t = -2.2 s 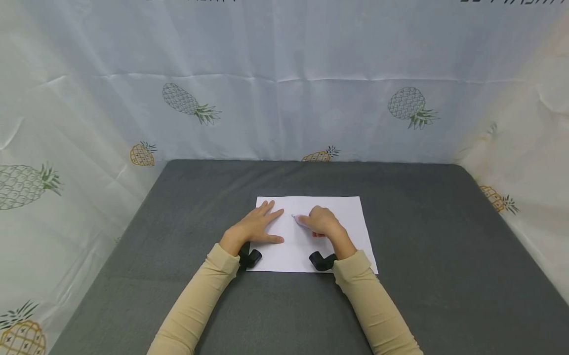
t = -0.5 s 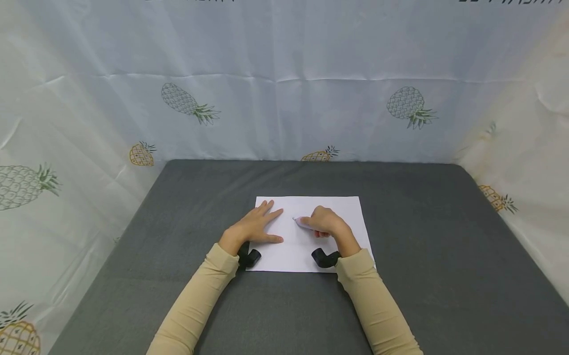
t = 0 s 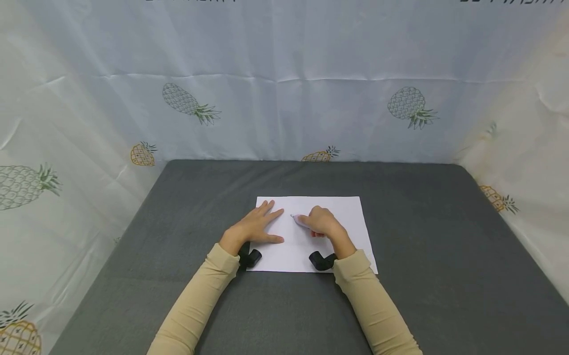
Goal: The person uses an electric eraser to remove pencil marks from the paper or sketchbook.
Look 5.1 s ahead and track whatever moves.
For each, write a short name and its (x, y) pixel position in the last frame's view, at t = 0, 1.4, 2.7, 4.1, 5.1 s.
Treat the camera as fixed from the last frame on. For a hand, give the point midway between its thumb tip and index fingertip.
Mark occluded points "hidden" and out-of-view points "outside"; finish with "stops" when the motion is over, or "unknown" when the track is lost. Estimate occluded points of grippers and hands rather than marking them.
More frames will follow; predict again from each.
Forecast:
right hand: (303, 229) (305, 230) (305, 231) (311, 227) (316, 230)

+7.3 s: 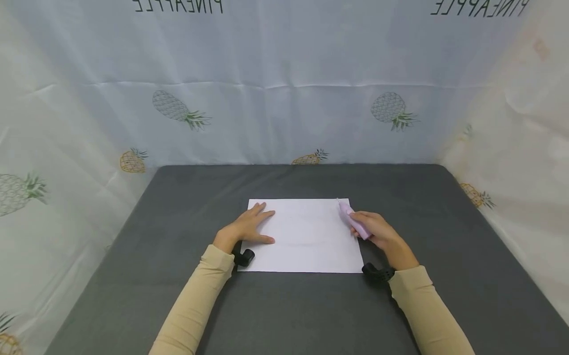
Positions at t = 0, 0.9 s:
light purple electric eraser: (356, 222) (367, 227)
right hand: (351, 219) (366, 225)

